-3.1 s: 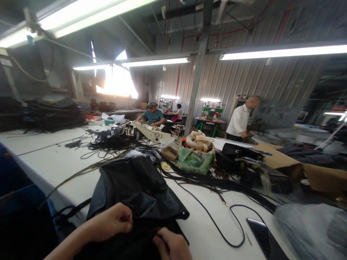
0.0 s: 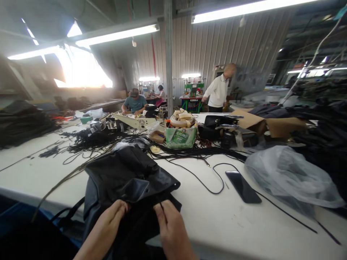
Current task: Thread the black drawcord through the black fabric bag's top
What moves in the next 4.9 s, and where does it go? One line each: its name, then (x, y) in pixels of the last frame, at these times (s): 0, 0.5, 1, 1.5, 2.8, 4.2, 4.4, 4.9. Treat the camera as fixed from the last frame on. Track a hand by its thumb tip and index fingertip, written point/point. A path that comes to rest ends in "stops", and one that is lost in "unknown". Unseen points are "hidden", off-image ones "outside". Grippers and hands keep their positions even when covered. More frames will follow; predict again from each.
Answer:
black drawcord: (160, 205) (170, 233) (185, 235) (182, 239) (174, 241) (173, 234) (173, 233) (167, 230)
left hand: (127, 205)/(126, 215) (151, 197)/(147, 206) (156, 190)/(155, 197) (155, 190)/(155, 197) (154, 190)/(150, 199) (151, 189)/(151, 197) stops
right hand: (157, 206)/(154, 217) (156, 184)/(156, 193) (169, 189)/(166, 193) (168, 194)/(165, 202) (160, 199)/(159, 202) (161, 194)/(160, 198) (161, 193)/(159, 197) (160, 192)/(155, 195)

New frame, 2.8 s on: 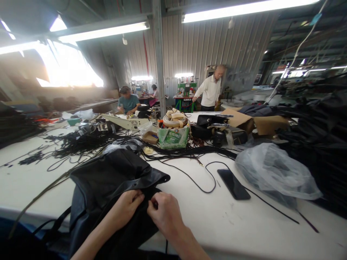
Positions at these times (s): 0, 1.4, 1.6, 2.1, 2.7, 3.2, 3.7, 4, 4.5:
black drawcord: (166, 246) (165, 239) (165, 238) (159, 235) (160, 239) (161, 238) (141, 202) (143, 200) (145, 200)
left hand: (145, 194)/(142, 203) (142, 193)/(142, 202) (141, 194)/(141, 203) (140, 195)/(143, 200) (142, 201)/(144, 195) (149, 197)/(150, 197) (140, 192)/(145, 188) (144, 199)/(144, 181) (146, 195)/(146, 193)
right hand: (152, 202)/(151, 206) (153, 197)/(151, 202) (152, 197)/(151, 201) (151, 196)/(146, 200) (153, 204)/(150, 204) (155, 203)/(152, 198) (142, 204)/(138, 217) (140, 203)/(137, 215) (141, 204)/(136, 218)

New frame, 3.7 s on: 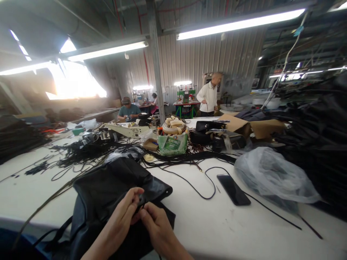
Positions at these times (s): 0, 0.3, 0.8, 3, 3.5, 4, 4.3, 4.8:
black fabric bag: (116, 199) (113, 198) (113, 198) (118, 214) (99, 189) stops
black drawcord: (140, 208) (142, 206) (143, 205) hidden (147, 114) (141, 119) (142, 131) (156, 135)
left hand: (139, 198)/(144, 194) (143, 205)/(144, 188) (145, 201)/(145, 199) unknown
right hand: (141, 210)/(137, 223) (138, 208)/(136, 221) (140, 209)/(135, 223) (156, 224)/(153, 210) (153, 112)/(135, 110) (139, 103)/(126, 122) (140, 117)/(130, 133) (163, 138)/(161, 144)

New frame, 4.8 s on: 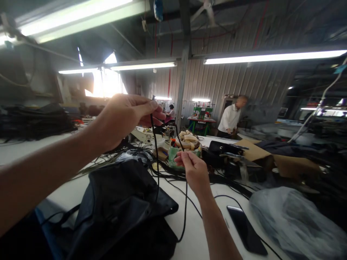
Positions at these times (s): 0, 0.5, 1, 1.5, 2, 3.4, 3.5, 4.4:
black fabric bag: (124, 209) (124, 209) (124, 209) (62, 231) (68, 228) (77, 218) (76, 218) (64, 225)
black drawcord: (179, 148) (161, 183) (161, 196) (76, 242) (170, 218) stops
left hand: (162, 105)/(164, 114) (170, 135)/(173, 144) outside/(79, 246) (70, 258)/(72, 255) (68, 250)/(67, 243) outside outside outside
right hand: (182, 152)/(178, 157) (154, 141)/(155, 146) (175, 141)/(170, 140) (104, 238)/(84, 244) outside outside outside outside

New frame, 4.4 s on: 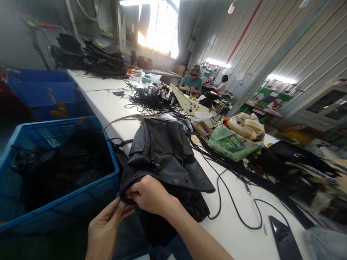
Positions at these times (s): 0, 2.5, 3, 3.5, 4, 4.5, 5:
black fabric bag: (164, 166) (163, 171) (169, 169) stops
left hand: (126, 202)/(123, 197) (105, 193)/(107, 194) (128, 187)/(132, 192) (129, 188)/(132, 193) (128, 188)/(131, 195) (127, 186)/(129, 192) (131, 184)/(132, 191)
right hand: (131, 195)/(123, 196) (133, 193)/(136, 192) (138, 195)/(136, 192) (139, 196)/(136, 196) stops

